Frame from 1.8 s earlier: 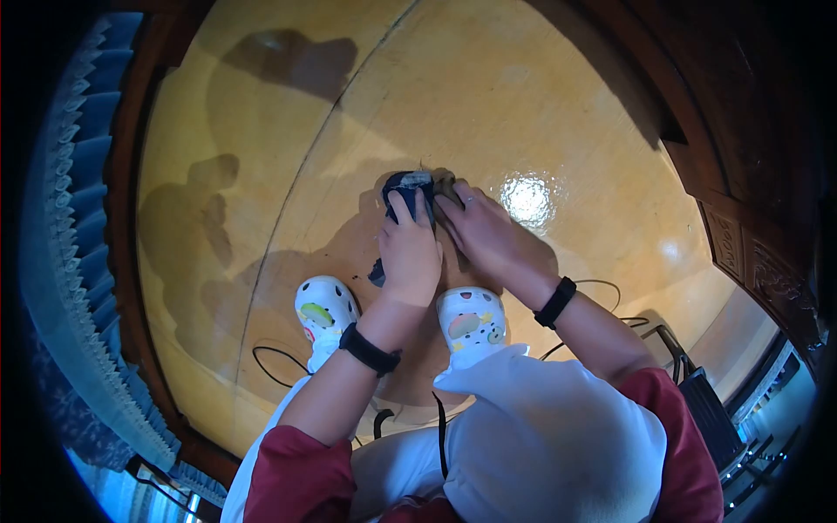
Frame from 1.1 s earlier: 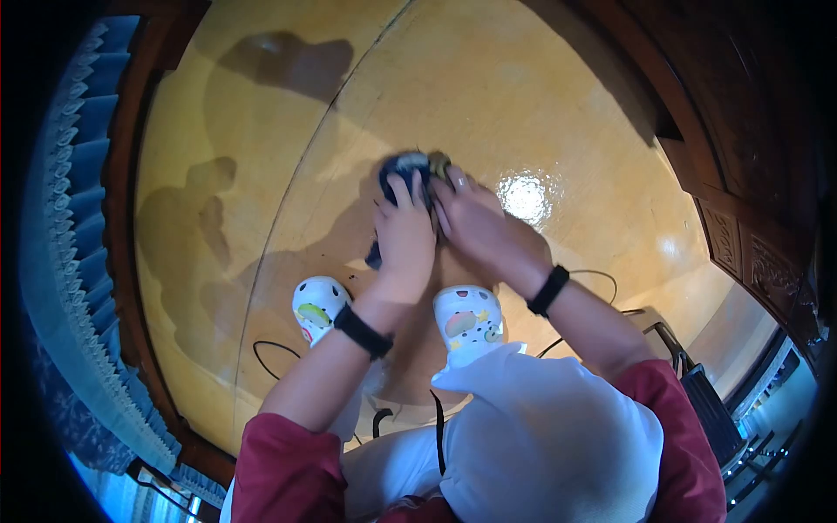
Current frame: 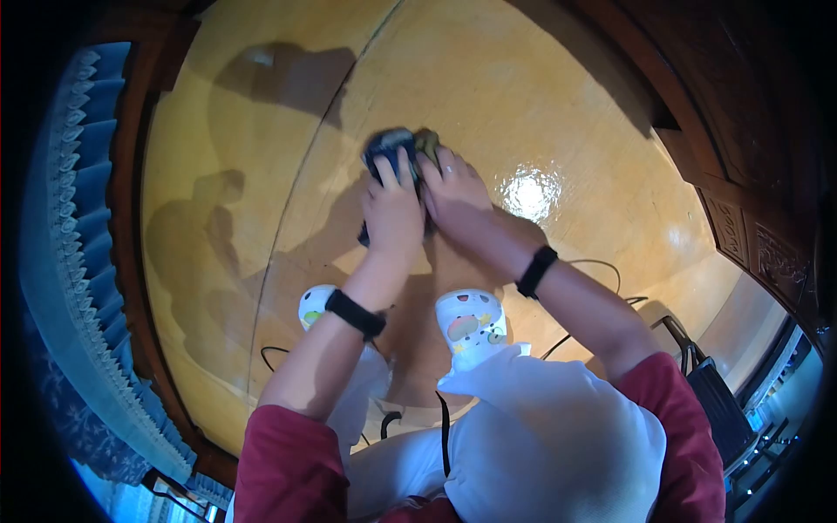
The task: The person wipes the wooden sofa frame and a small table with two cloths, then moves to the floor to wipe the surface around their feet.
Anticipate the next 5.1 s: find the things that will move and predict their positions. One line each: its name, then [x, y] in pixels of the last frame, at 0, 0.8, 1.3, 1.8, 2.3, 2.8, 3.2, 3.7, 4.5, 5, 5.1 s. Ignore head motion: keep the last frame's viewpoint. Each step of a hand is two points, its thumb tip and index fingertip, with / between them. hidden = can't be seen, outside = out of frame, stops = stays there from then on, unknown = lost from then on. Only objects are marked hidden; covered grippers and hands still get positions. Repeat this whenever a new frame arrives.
dark blue patterned cloth: [390, 160] [417, 198] [318, 172] [231, 295] [191, 423] [215, 346] [241, 343] [323, 346] [311, 346] [343, 317] [342, 315]
olive green cloth: [428, 148] [631, 164] [435, 83] [399, 230] [527, 118] [566, 151] [561, 229] [599, 441] [400, 316] [396, 316] [394, 311]
left hand: [412, 200]/[398, 152] [408, 241]/[424, 196] [329, 208]/[320, 159] [235, 317]/[240, 278] [198, 442]/[188, 405] [220, 370]/[216, 336] [241, 361]/[244, 338] [321, 362]/[333, 338] [301, 366]/[322, 354] [343, 334]/[359, 327] [342, 332]/[357, 323]
right hand: [427, 189]/[421, 155] [627, 155]/[641, 139] [407, 90]/[409, 70] [391, 264]/[371, 253] [538, 123]/[508, 95] [566, 172]/[559, 115] [580, 246]/[548, 203] [614, 469]/[598, 426] [424, 338]/[395, 309] [410, 329]/[383, 328] [410, 326]/[382, 327]

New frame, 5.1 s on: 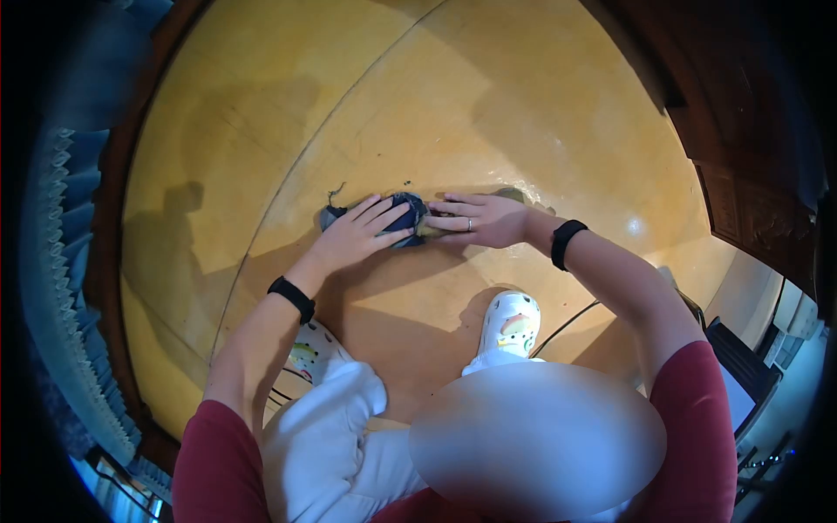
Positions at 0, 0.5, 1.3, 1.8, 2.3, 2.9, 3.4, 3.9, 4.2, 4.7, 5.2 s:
dark blue patterned cloth: [387, 220] [383, 80] [379, 194] [394, 273] [367, 184] [404, 259] [375, 182] [391, 214] [397, 241] [387, 205] [394, 213]
olive green cloth: [454, 217] [430, 55] [425, 167] [464, 246] [394, 142] [440, 233] [402, 150] [419, 186] [431, 216] [410, 173] [422, 190]
left hand: [381, 241]/[404, 231] [386, 101]/[400, 72] [385, 223]/[400, 199] [395, 297]/[412, 284] [367, 203]/[371, 155] [398, 279]/[419, 246] [371, 197]/[381, 159] [380, 232]/[397, 196] [390, 259]/[415, 219] [385, 225]/[394, 174] [385, 231]/[397, 184]
right hand: [468, 238]/[438, 234] [441, 78]/[420, 57] [436, 194]/[420, 167] [461, 266]/[434, 251] [395, 160]/[382, 134] [449, 269]/[430, 231] [409, 180]/[393, 143] [422, 208]/[407, 181] [442, 245]/[425, 217] [418, 198]/[403, 175] [424, 221]/[412, 191]

